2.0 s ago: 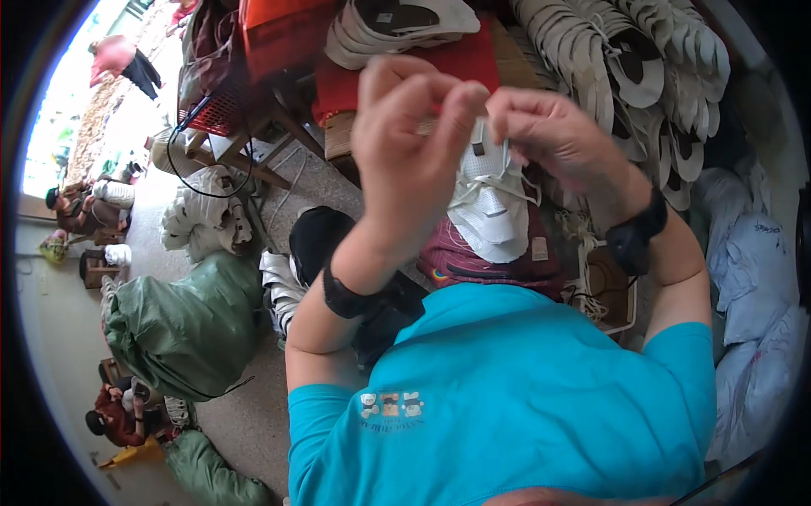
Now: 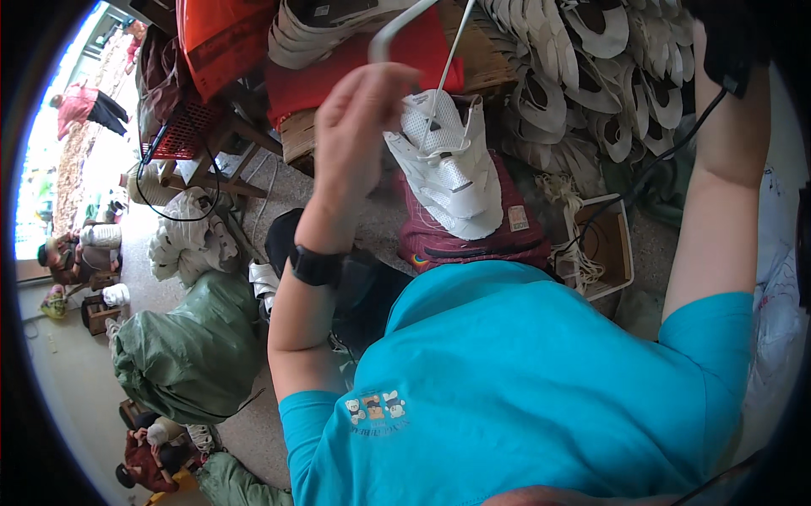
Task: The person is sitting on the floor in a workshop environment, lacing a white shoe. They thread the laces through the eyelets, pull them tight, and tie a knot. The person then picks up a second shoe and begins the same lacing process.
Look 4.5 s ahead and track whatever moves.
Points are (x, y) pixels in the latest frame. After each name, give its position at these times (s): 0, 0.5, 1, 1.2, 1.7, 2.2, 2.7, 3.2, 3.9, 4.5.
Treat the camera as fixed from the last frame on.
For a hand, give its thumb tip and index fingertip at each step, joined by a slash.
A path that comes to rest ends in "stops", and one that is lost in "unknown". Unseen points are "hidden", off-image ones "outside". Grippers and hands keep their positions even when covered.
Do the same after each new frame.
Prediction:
left hand: (381, 78)/(408, 75) (242, 160)/(245, 155) (311, 148)/(326, 143) (385, 148)/(401, 150) (405, 159)/(416, 174) (413, 156)/(403, 154) (416, 153)/(408, 152) (415, 102)/(424, 110) (421, 146)/(418, 135) (427, 145)/(418, 134)

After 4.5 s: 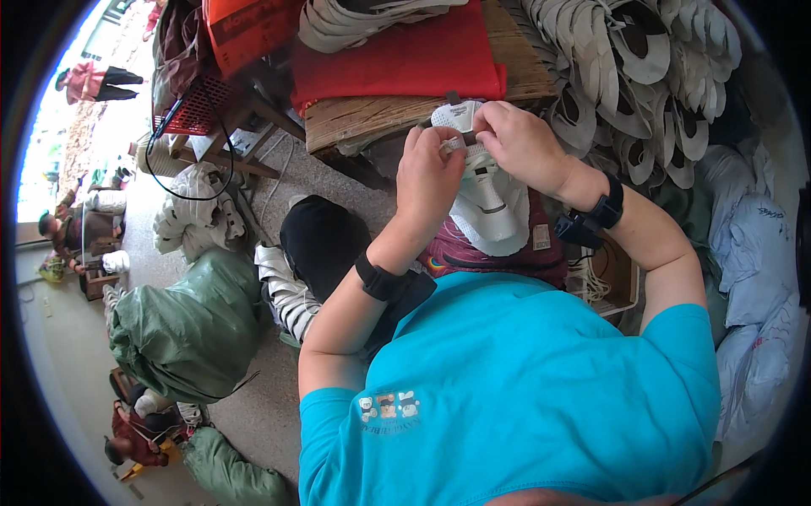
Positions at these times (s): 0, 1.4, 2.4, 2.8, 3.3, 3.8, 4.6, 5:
left hand: (461, 152)/(453, 139) (448, 153)/(443, 148) (459, 146)/(454, 143) (455, 149)/(454, 144) (450, 150)/(450, 139) (447, 143)/(441, 136) (454, 153)/(447, 146) (283, 147)/(283, 137)
right hand: (485, 132)/(485, 122) (406, 63)/(399, 66) (482, 168)/(484, 162) (499, 152)/(503, 149) (491, 142)/(492, 133) (514, 106)/(518, 104) (523, 88)/(517, 90) (642, 64)/(646, 73)

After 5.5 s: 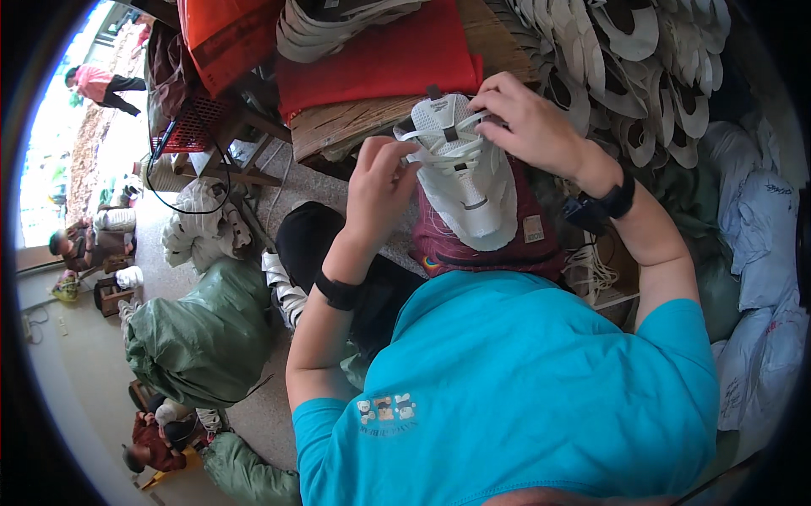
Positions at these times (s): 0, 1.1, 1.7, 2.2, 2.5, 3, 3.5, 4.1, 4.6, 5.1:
left hand: (413, 166)/(412, 151) (417, 167)/(416, 158) (422, 149)/(414, 138) (429, 163)/(428, 157) (442, 169)/(437, 157) (427, 171)/(419, 161) (420, 158)/(405, 149) (391, 150)/(391, 151) (355, 173)/(354, 172) (258, 195)/(262, 185)
right hand: (487, 124)/(484, 107) (486, 99)/(482, 95) (499, 109)/(504, 101) (492, 113)/(492, 105) (482, 121)/(483, 114) (512, 100)/(510, 97) (494, 116)/(490, 136) (497, 113)/(507, 133) (526, 123)/(527, 125) (629, 121)/(624, 116)

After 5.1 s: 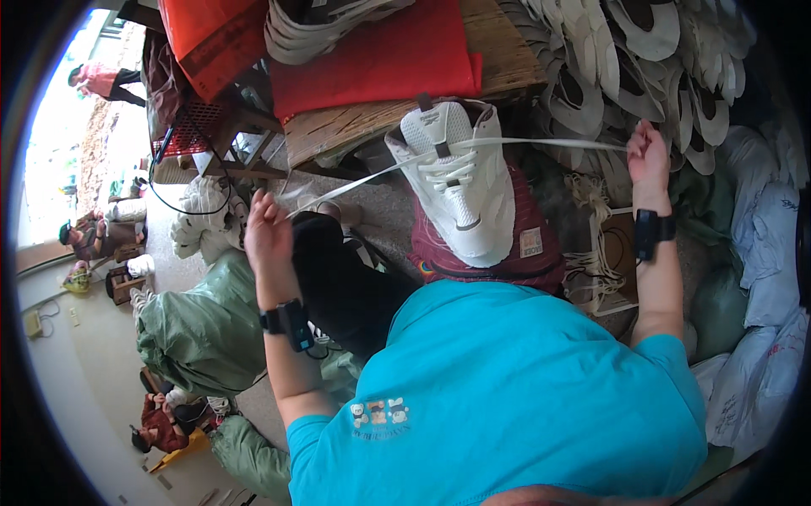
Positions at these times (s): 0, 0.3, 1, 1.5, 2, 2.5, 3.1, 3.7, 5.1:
left hand: (256, 199)/(260, 189) (280, 186)/(278, 170) (397, 167)/(409, 175) (412, 167)/(411, 168) (418, 164)/(414, 142) (427, 154)/(419, 152) (418, 128)/(416, 134) (386, 126)/(407, 134) (391, 158)/(399, 170)
right hand: (644, 125)/(639, 118) (561, 133)/(557, 114) (493, 141)/(501, 144) (490, 141)/(498, 135) (501, 133)/(485, 120) (485, 134)/(496, 130) (476, 123)/(485, 119) (411, 97)/(408, 105) (492, 122)/(493, 109)

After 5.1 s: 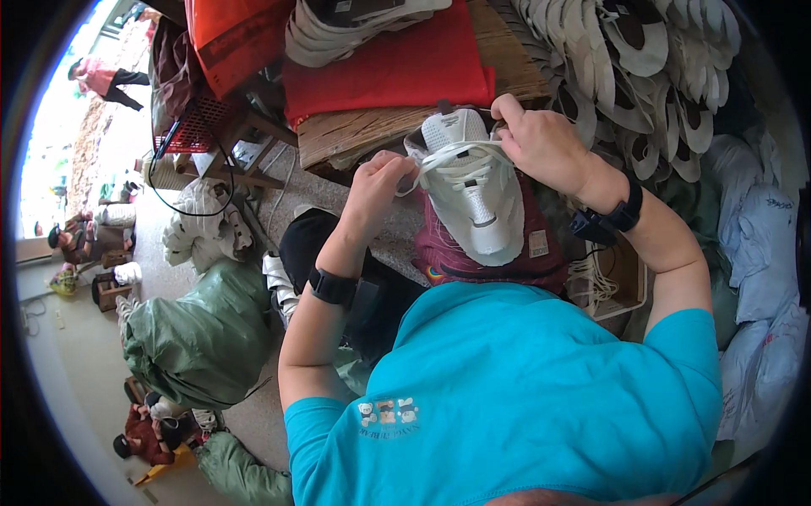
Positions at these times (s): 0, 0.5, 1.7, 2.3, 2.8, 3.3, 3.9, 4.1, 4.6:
white sneaker upper: (473, 187) (473, 187) (478, 188) outside outside (385, 19) (416, 12) (400, 13) (397, 15)
white shoelace: (461, 159) (464, 158) (475, 156) (387, 58) hidden hidden hidden hidden hidden
nested stack of white shoe uppers: (357, 25) (357, 25) (357, 25) (357, 25) (357, 25) (360, 12) (373, 5) (366, 13) (352, 25)
white tying cord: hidden hidden hidden hidden hidden (326, 298) (322, 292) (317, 305) (264, 317)
left hand: (407, 160)/(413, 172) (410, 156)/(399, 151) (424, 128)/(427, 115) (320, 149)/(329, 131) (256, 276)/(260, 268) (335, 305)/(343, 302) (333, 280)/(336, 281) (312, 292)/(317, 281) (273, 311)/(281, 305)
right hand: (503, 129)/(504, 117) (510, 133)/(497, 125) (502, 106)/(482, 121) (424, 4)/outside (365, 26)/(380, 25) (403, 45)/(410, 28) (419, 50)/(446, 49) (413, 55)/(419, 44) (402, 62)/(400, 44)

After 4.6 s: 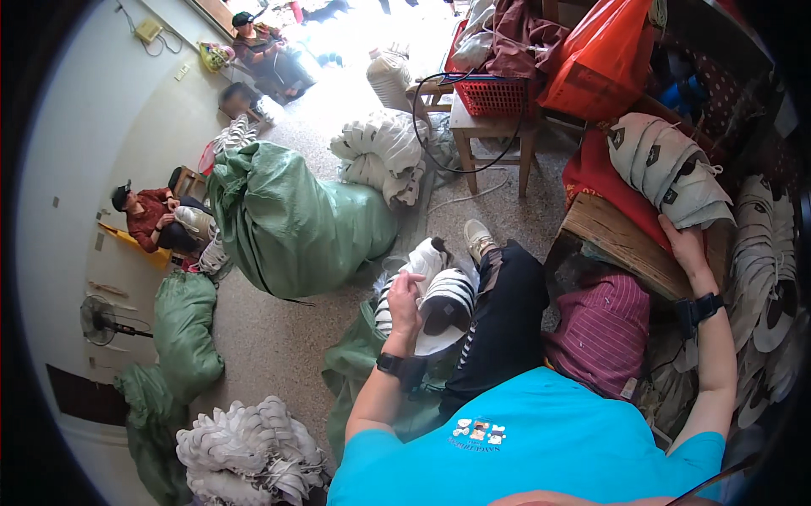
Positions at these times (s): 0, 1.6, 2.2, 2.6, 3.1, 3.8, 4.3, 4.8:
white sneaker upper: (694, 196) (693, 197) (694, 201) (708, 218) (709, 232) (706, 228) stops
nested stack of white shoe uppers: (649, 154) (631, 152) (632, 157) (646, 189) (647, 213) (651, 214) (650, 208) (644, 201)
white tying cord: (395, 273) (283, 182) (511, 233) (507, 256) (583, 210) (587, 171) (585, 173) (595, 212)
left hand: (406, 277)/(419, 280) outside (580, 128)/(587, 125) (627, 160)/(634, 159) (623, 194)/(632, 201) (627, 170)/(641, 182) (619, 171)/(634, 174) (606, 174)/(605, 178)
right hand: (664, 220)/(669, 205) (658, 228)/(671, 192) (683, 216)/(681, 195) (700, 206)/(686, 187) (708, 216)/(693, 200) (709, 209)/(695, 195) (707, 200)/(693, 186) (703, 200)/(690, 187)

